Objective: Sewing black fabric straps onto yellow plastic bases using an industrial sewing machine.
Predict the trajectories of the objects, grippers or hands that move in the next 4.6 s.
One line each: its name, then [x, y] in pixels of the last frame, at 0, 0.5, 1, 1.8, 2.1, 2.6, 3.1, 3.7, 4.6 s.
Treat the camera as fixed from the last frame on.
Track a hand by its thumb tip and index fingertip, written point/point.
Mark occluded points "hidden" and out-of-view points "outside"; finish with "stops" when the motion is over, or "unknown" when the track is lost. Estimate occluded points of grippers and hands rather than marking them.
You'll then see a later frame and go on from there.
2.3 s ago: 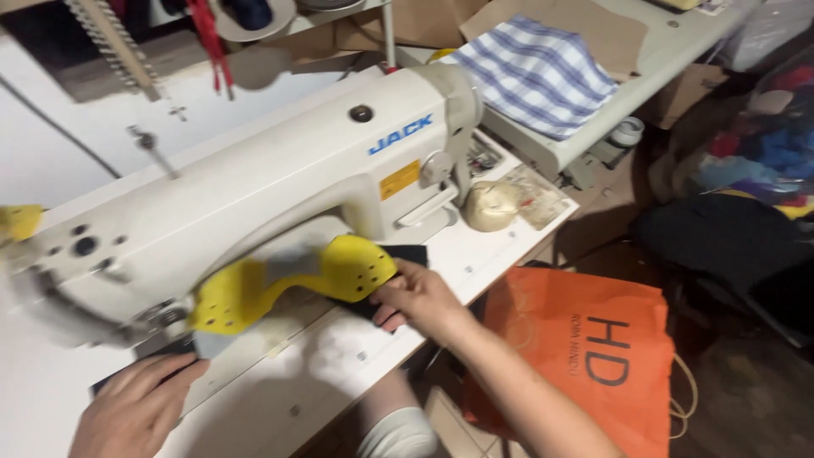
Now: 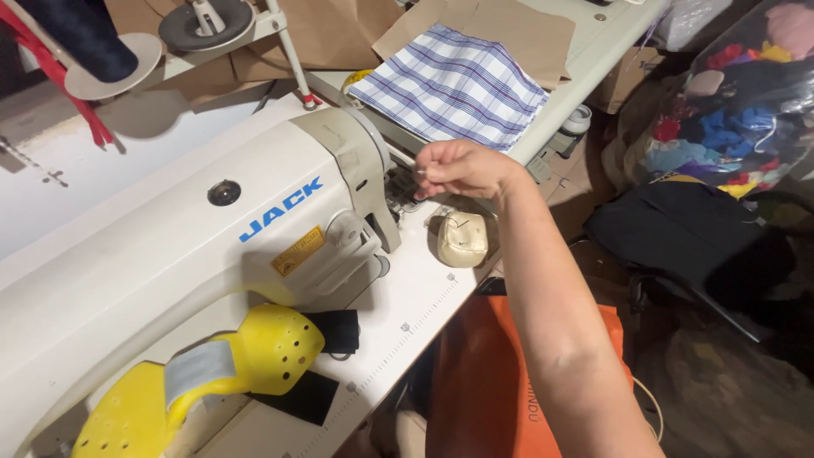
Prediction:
yellow plastic base with gray band: [201, 371] [201, 371] [201, 371] [201, 371] [208, 391] [230, 374] [236, 367] [223, 373] [219, 368]
right hand: [422, 175]/[417, 171] [422, 186]/[418, 186] [417, 174]/[418, 173] outside outside outside [184, 457]/[169, 441] [172, 457]/[148, 447] [186, 455]/[158, 432]

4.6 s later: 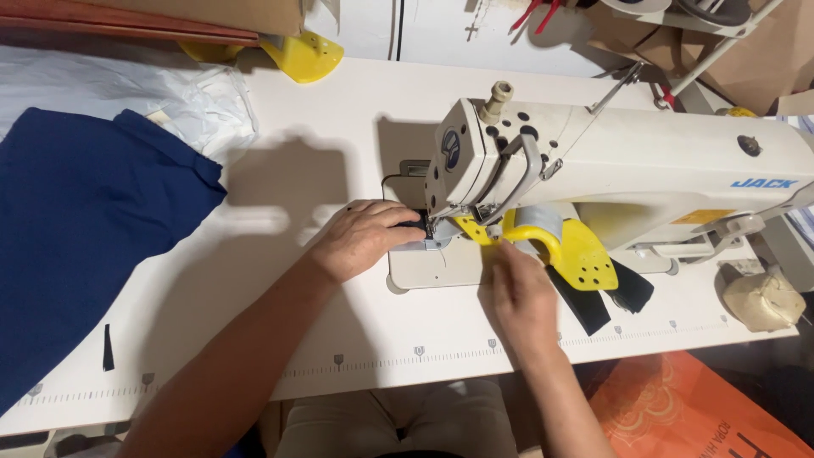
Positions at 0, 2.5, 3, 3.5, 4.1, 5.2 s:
yellow plastic base with gray band: [539, 233] [533, 235] [533, 235] [533, 235] [538, 231] [421, 176]
black fabric strap: [412, 226] [394, 209] [396, 208] [395, 207] [399, 215] [386, 215]
left hand: [398, 241]/[420, 238] [396, 231]/[423, 226] [396, 232]/[424, 227] [391, 224]/[419, 226] [380, 209]/[395, 193] [356, 205]/[380, 199]

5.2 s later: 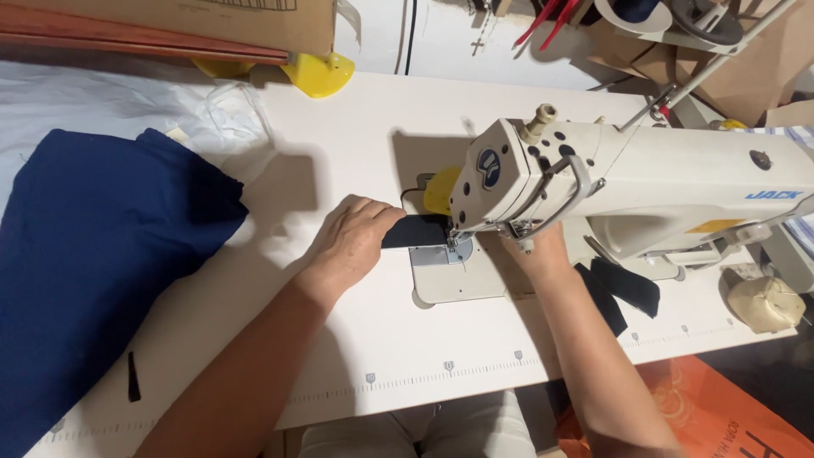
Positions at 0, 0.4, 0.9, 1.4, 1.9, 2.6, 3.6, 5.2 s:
yellow plastic base with gray band: [441, 191] [441, 189] [435, 178] [441, 112] stops
black fabric strap: [413, 232] [414, 236] [444, 284] [463, 287] [462, 287] [463, 284] [459, 255] [448, 218]
left hand: [378, 221]/[402, 215] [391, 226]/[400, 223] [438, 291]/[444, 294] [435, 300]/[443, 299] [455, 331]/[460, 320] [454, 342]/[462, 318] [451, 332]/[459, 292] [447, 313]/[454, 262]
right hand: [504, 230]/[513, 226] [510, 242]/[511, 246] [477, 246]/[479, 242] [491, 296]/[489, 288] [493, 311]/[494, 297] [497, 307]/[496, 294] [485, 306]/[479, 280] unknown

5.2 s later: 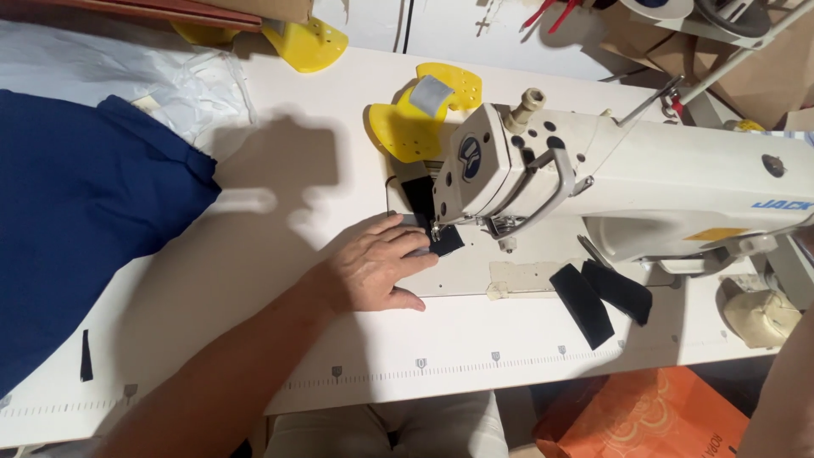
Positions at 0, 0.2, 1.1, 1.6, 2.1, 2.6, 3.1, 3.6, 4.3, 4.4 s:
yellow plastic base with gray band: [424, 106] [424, 106] [424, 106] [424, 106] [424, 106] [424, 106] [440, 93] [538, 219] [551, 239] [550, 239]
black fabric strap: [430, 212] [429, 207] [423, 192] [422, 191] [422, 192] [422, 198] [452, 232] [454, 244] [461, 253] [459, 252]
left hand: [421, 313]/[433, 259] [422, 311]/[431, 255] [425, 302]/[426, 237] [424, 300]/[427, 235] [421, 303]/[429, 234] [430, 359]/[447, 312] [421, 354]/[441, 303] [442, 360]/[458, 300] [447, 339]/[440, 287] [446, 341]/[441, 287]

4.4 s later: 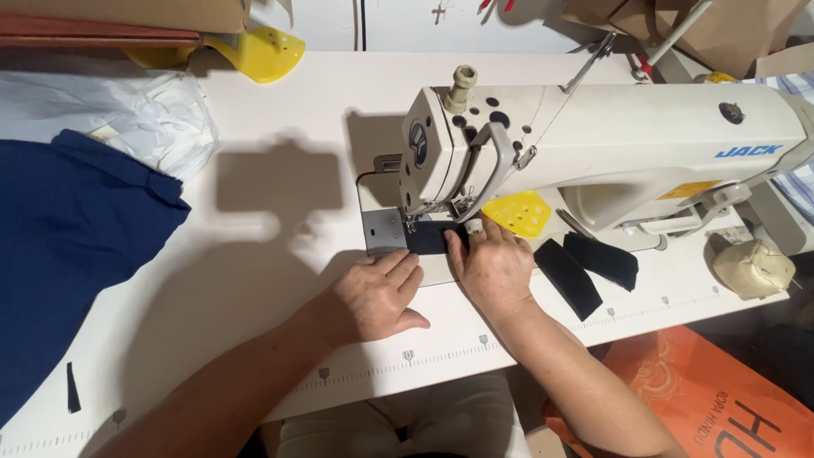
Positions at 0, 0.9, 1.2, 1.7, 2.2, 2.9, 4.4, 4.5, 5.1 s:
yellow plastic base with gray band: [518, 211] [518, 208] [517, 205] [516, 202] [519, 201] [519, 201] [519, 201] [519, 201] [532, 96]
black fabric strap: [434, 237] [433, 229] [432, 225] [434, 223] [440, 221] [440, 218] [436, 219] [437, 222] [446, 225]
left hand: [430, 325]/[419, 273] [427, 319]/[417, 265] [426, 320]/[418, 261] [424, 323]/[417, 260] [423, 319]/[411, 262] [424, 318]/[410, 260] [405, 286]/[410, 256] [382, 236]/[391, 233] [435, 144]/[457, 105]
right hand: [450, 237]/[475, 241] [462, 230]/[472, 238] [461, 226]/[476, 221] [459, 225]/[471, 230] [653, 240]/[669, 220] [645, 246]/[651, 222] [808, 171]/[807, 157] [778, 192]/[797, 197] [455, 288]/[444, 276]

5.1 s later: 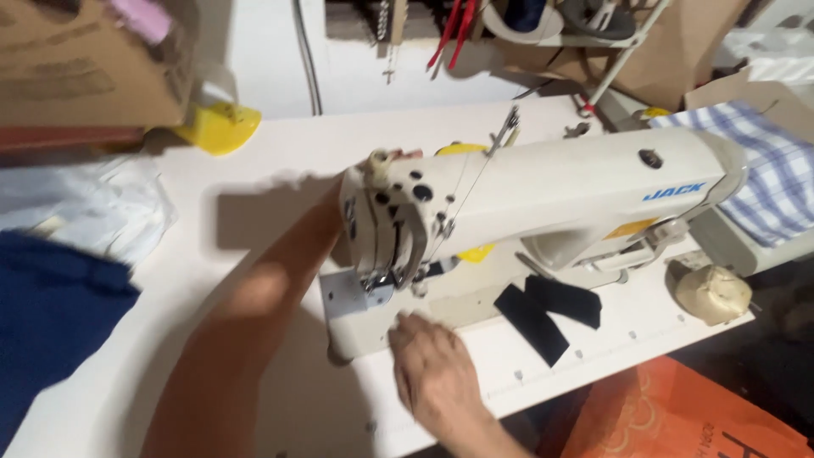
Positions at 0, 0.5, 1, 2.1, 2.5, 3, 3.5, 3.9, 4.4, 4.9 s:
yellow plastic base with gray band: [463, 153] [470, 143] [461, 135] [263, 202] [235, 326] [212, 428] [256, 433] [264, 396] [270, 395] [269, 386]
black fabric strap: [404, 275] hidden hidden [346, 256] [356, 311] [349, 341] [362, 338] [362, 335] [364, 332] [363, 320]
left hand: [386, 198]/[402, 161] [432, 169]/[470, 148] [378, 200]/[443, 162] [303, 231]/[299, 229] [261, 353]/[264, 339] outside outside/[387, 430] outside/[377, 443] outside/[377, 442] outside/[379, 426]
right hand: [406, 345]/[395, 333] [392, 320]/[388, 309] [394, 324]/[386, 311] [396, 344]/[388, 333] [399, 346]/[390, 340] [355, 438]/[337, 380] [363, 407]/[366, 388] [372, 404]/[365, 380] [374, 402]/[367, 382] [376, 397]/[371, 367]

